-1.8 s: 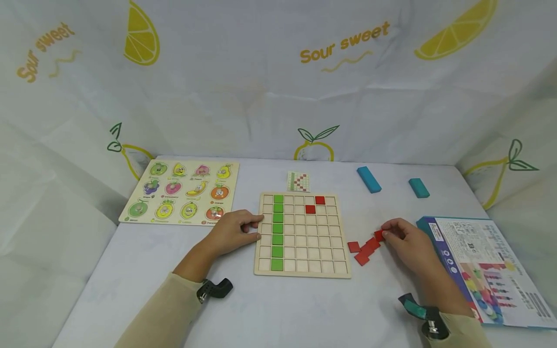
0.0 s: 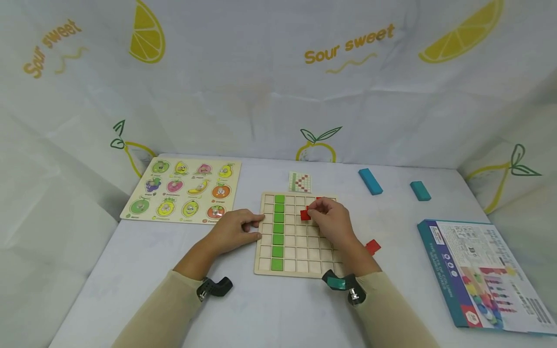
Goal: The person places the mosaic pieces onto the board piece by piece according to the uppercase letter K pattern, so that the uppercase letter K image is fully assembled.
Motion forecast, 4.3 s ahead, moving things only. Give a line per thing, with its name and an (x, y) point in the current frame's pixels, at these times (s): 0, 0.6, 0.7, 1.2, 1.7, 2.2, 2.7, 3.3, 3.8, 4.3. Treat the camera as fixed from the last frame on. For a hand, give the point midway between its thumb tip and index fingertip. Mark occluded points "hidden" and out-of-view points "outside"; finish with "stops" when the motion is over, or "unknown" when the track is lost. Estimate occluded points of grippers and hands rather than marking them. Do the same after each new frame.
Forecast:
red square mosaic tile: (373, 246) (373, 246) (373, 246) (373, 246) (373, 246) (373, 246) (373, 246) (373, 245) (375, 241) (366, 231)
right hand: (316, 210) (311, 216) (311, 217) (310, 219) (320, 216) (354, 222) (382, 236) (382, 244) (386, 238) (377, 227)

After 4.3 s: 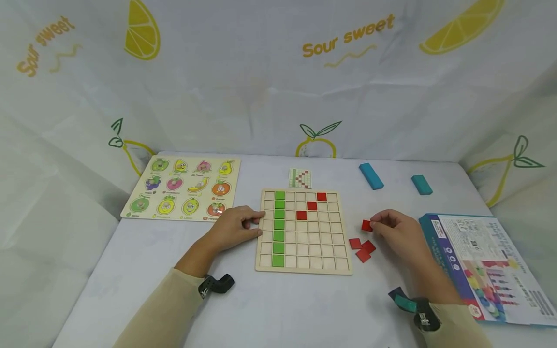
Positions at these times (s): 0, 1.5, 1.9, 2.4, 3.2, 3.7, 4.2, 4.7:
red square mosaic tile: (367, 226) (293, 221) (290, 225) stops
right hand: (378, 222) (303, 218) (301, 222) (298, 224) (321, 221) (358, 232) (376, 243) (377, 246)

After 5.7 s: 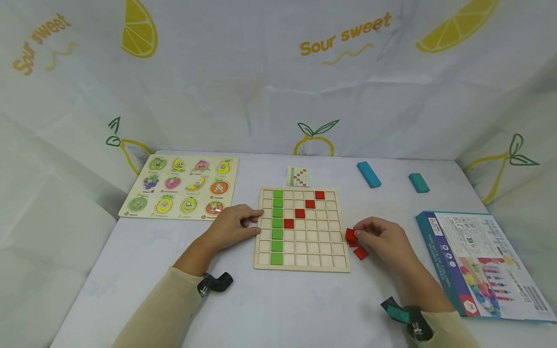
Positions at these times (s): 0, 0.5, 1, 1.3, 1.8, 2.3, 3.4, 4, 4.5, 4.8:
red square mosaic tile: (351, 235) (320, 231) (302, 232) stops
right hand: (362, 231) (332, 228) (312, 230) (310, 233) (308, 235) (316, 229) (364, 239) (367, 238) (368, 232) (362, 232)

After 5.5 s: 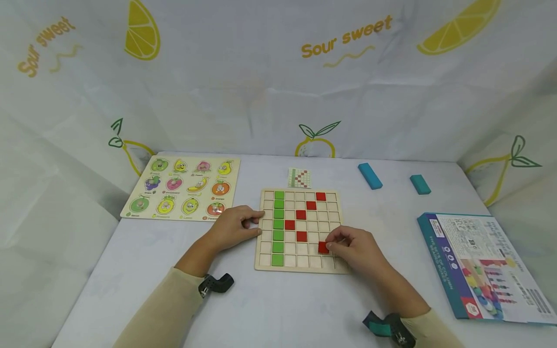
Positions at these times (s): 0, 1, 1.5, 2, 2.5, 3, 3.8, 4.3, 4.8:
red square mosaic tile: (362, 255) (362, 255) (362, 255) (362, 255) (362, 255) (363, 254) (344, 257) (329, 260) (328, 263)
right hand: (335, 245) (324, 249) (330, 244) (356, 242) (370, 254) (372, 255) (354, 254) (341, 258) (338, 262)

